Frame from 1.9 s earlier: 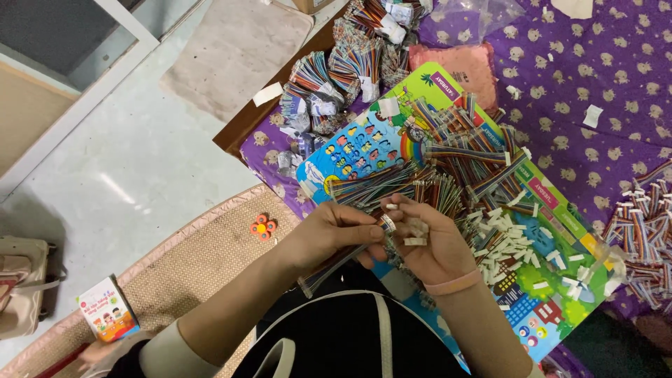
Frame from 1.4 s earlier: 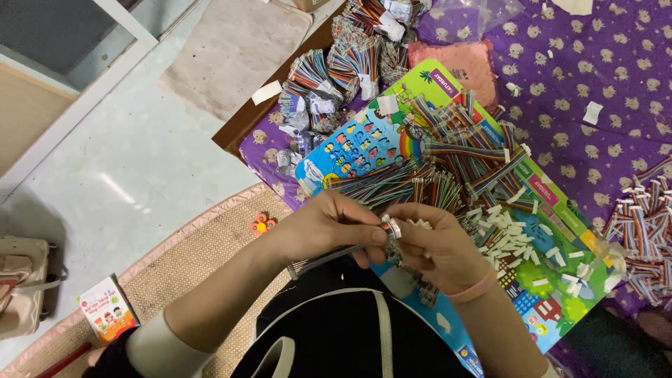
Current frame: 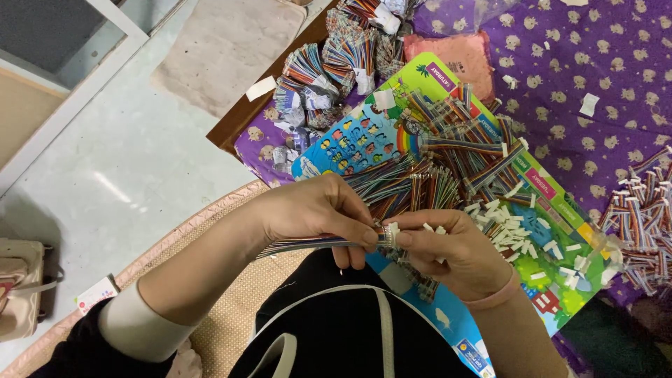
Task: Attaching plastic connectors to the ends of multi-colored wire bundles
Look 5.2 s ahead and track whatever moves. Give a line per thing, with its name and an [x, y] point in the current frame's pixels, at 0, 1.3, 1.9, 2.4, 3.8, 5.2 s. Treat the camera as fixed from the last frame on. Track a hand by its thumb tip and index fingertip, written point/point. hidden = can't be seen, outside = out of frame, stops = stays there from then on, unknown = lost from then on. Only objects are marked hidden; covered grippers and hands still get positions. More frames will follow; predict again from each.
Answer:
multi-colored wire bundle: [326, 243] [329, 235] [340, 225] [355, 215] hidden hidden
multi-colored wire bundle: hidden hidden hidden hidden [382, 144] [359, 239]
handful of white plastic connectors: [434, 231] [425, 229] [426, 222] [435, 213] hidden hidden
white plastic connector: [393, 234] [387, 225] [393, 216] [404, 204] hidden hidden
left hand: [375, 244]/[377, 247] [382, 235]/[382, 246] [384, 227]/[380, 244] [390, 214]/[387, 222] [394, 193]/[399, 208] [400, 210]/[399, 218]
right hand: [402, 237]/[387, 225] [394, 231]/[386, 225] [396, 221]/[390, 223] [408, 208]/[400, 211] [380, 209]/[378, 225] [395, 178]/[379, 190]

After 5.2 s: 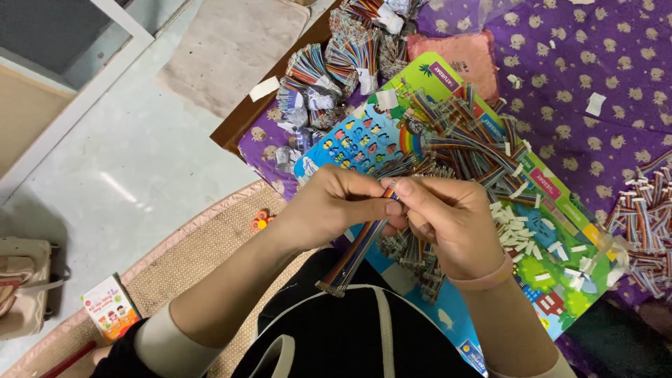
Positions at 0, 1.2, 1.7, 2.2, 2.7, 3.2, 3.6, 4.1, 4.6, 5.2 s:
multi-colored wire bundle: [363, 239] [347, 228] [342, 243] [336, 255] [328, 241] [326, 240] [324, 238] [324, 233] [328, 234] [344, 222]
handful of white plastic connectors: hidden [409, 226] [416, 239] [431, 234] [434, 248] [433, 252] [429, 243] [425, 231] [424, 230] hidden
white plastic connector: hidden hidden [396, 200] [379, 223] [394, 226] [392, 226] [392, 221] [386, 218] [390, 217] [398, 208]
left hand: [404, 210]/[403, 218] [388, 203]/[390, 207] [382, 228]/[384, 233] [383, 256]/[387, 257] [374, 242]/[378, 242] [375, 243]/[379, 243] [374, 234]/[375, 238] [373, 230]/[373, 239] [369, 230]/[367, 248] [383, 221]/[375, 241]
right hand: [399, 178]/[383, 190] [426, 189]/[386, 183] [399, 203]/[382, 193] [386, 227]/[372, 215] [401, 223]/[388, 213] [396, 229]/[382, 214] [399, 225]/[386, 215] [386, 221]/[379, 219] [393, 221]/[383, 217] [401, 216]/[391, 210]

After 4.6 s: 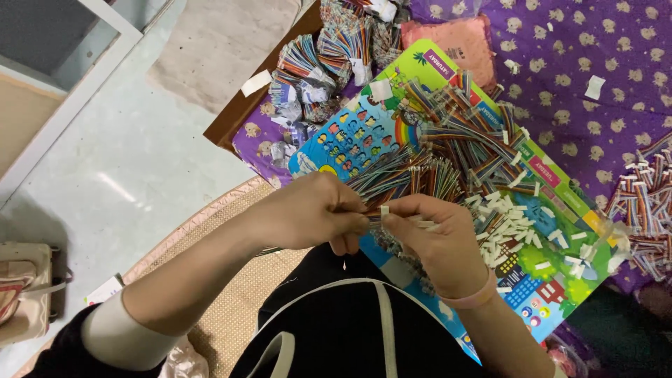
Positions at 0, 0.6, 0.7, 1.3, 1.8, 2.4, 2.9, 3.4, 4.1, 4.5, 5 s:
multi-colored wire bundle: [322, 231] [339, 218] [339, 216] [341, 222] hidden hidden [533, 90] stops
multi-colored wire bundle: hidden hidden hidden hidden hidden [432, 192] [430, 165] [402, 166] [406, 168] [394, 165] [389, 178]
handful of white plastic connectors: [422, 223] hidden hidden hidden hidden [471, 256] [450, 250] [429, 240] [433, 244] [434, 243] [423, 250]
white plastic connector: [384, 212] [394, 202] [392, 201] [391, 211] hidden hidden [551, 80] stops
left hand: [365, 224]/[364, 243] [379, 215]/[373, 235] [372, 210]/[366, 220] [375, 214]/[372, 237] [384, 188]/[379, 195] [420, 221]/[423, 234] [422, 197]/[414, 217] [409, 189]/[419, 194] [413, 218]/[419, 212] [409, 173]/[417, 184] [399, 165]/[408, 170]
right hand: [391, 215]/[380, 210] [399, 208]/[388, 202] [396, 209]/[384, 201] [392, 209]/[379, 213] [528, 164]/[535, 174] [447, 223]/[450, 244] [443, 214]/[440, 255] [399, 233]/[405, 252] [399, 240]/[408, 257] [397, 235]/[415, 256] [386, 248]/[386, 257]

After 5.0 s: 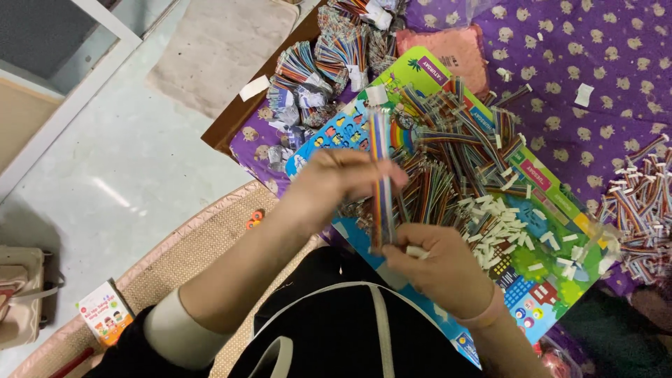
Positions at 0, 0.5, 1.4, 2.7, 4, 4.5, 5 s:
multi-colored wire bundle: [382, 181] [367, 231] [355, 231] [349, 239] [341, 240] [345, 240] [341, 229]
handful of white plastic connectors: [416, 252] [452, 197] [447, 212] [435, 218] [403, 246] [409, 250] [420, 256]
left hand: [392, 168]/[400, 173] [419, 199]/[403, 220] [404, 209]/[406, 217] [404, 218]/[406, 230] [380, 228]/[384, 231] [385, 226]/[388, 230] [392, 230]/[393, 233]
right hand: [379, 249]/[380, 258] [415, 177]/[400, 178] [413, 191]/[400, 190] [405, 198]/[387, 191] [395, 208]/[388, 200] [400, 213]/[389, 200] [399, 229]/[388, 216]

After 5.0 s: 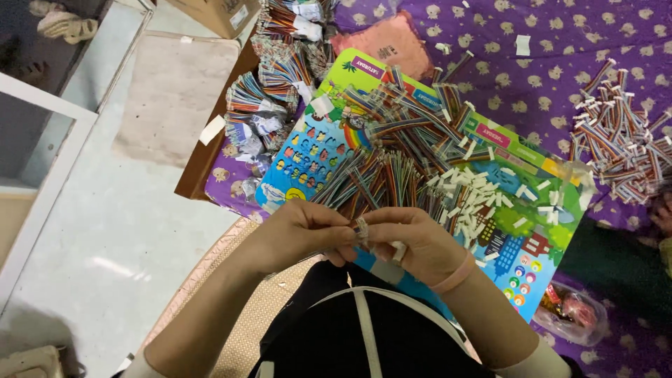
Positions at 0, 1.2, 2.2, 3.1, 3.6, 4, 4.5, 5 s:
multi-colored wire bundle: [313, 248] [306, 250] [302, 255] [297, 259] [299, 260] [305, 254] [300, 258] [308, 248]
handful of white plastic connectors: [398, 250] [402, 251] [400, 258] [394, 259] [394, 234] [393, 236] [386, 238] [391, 229]
white plastic connector: [362, 227] [368, 235] [362, 239] [358, 239] [360, 235] [361, 238] [354, 242] [360, 226]
left hand: [356, 236]/[360, 238] [351, 243]/[355, 248] [345, 251]/[354, 250] [341, 252]/[352, 251] [347, 249]/[352, 252] [347, 253]/[349, 258] [340, 253]/[343, 267] [355, 238]/[349, 260]
right hand: [370, 230]/[358, 220] [376, 231]/[363, 227] [370, 239]/[359, 232] [363, 241]/[353, 231] [366, 237]/[358, 231] [364, 240]/[357, 239] [355, 237]/[351, 234] [362, 228]/[356, 227]

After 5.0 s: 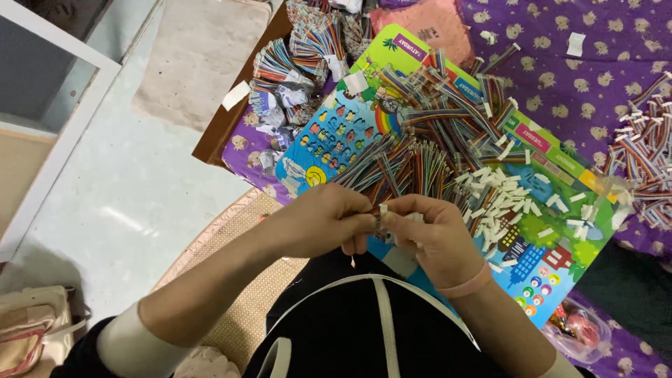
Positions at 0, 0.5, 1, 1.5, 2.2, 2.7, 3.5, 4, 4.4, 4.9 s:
multi-colored wire bundle: [328, 226] [333, 220] [450, 109] stops
multi-colored wire bundle: hidden hidden hidden hidden [405, 207] [400, 194] [425, 207] [403, 179] [370, 157] [319, 159]
white plastic connector: [383, 211] [384, 206] [495, 107] stops
left hand: [380, 223]/[370, 244] [378, 224]/[369, 242] [462, 124]/[468, 109] [433, 158]/[447, 133] [379, 199]/[399, 186] [376, 186]/[380, 182] [394, 180]/[409, 180] [389, 168]/[395, 110] [384, 215]/[386, 190] [353, 203]/[363, 201]
right hand: [386, 213]/[379, 211] [388, 213]/[380, 212] [540, 289]/[498, 298] [575, 155]/[555, 175] unknown

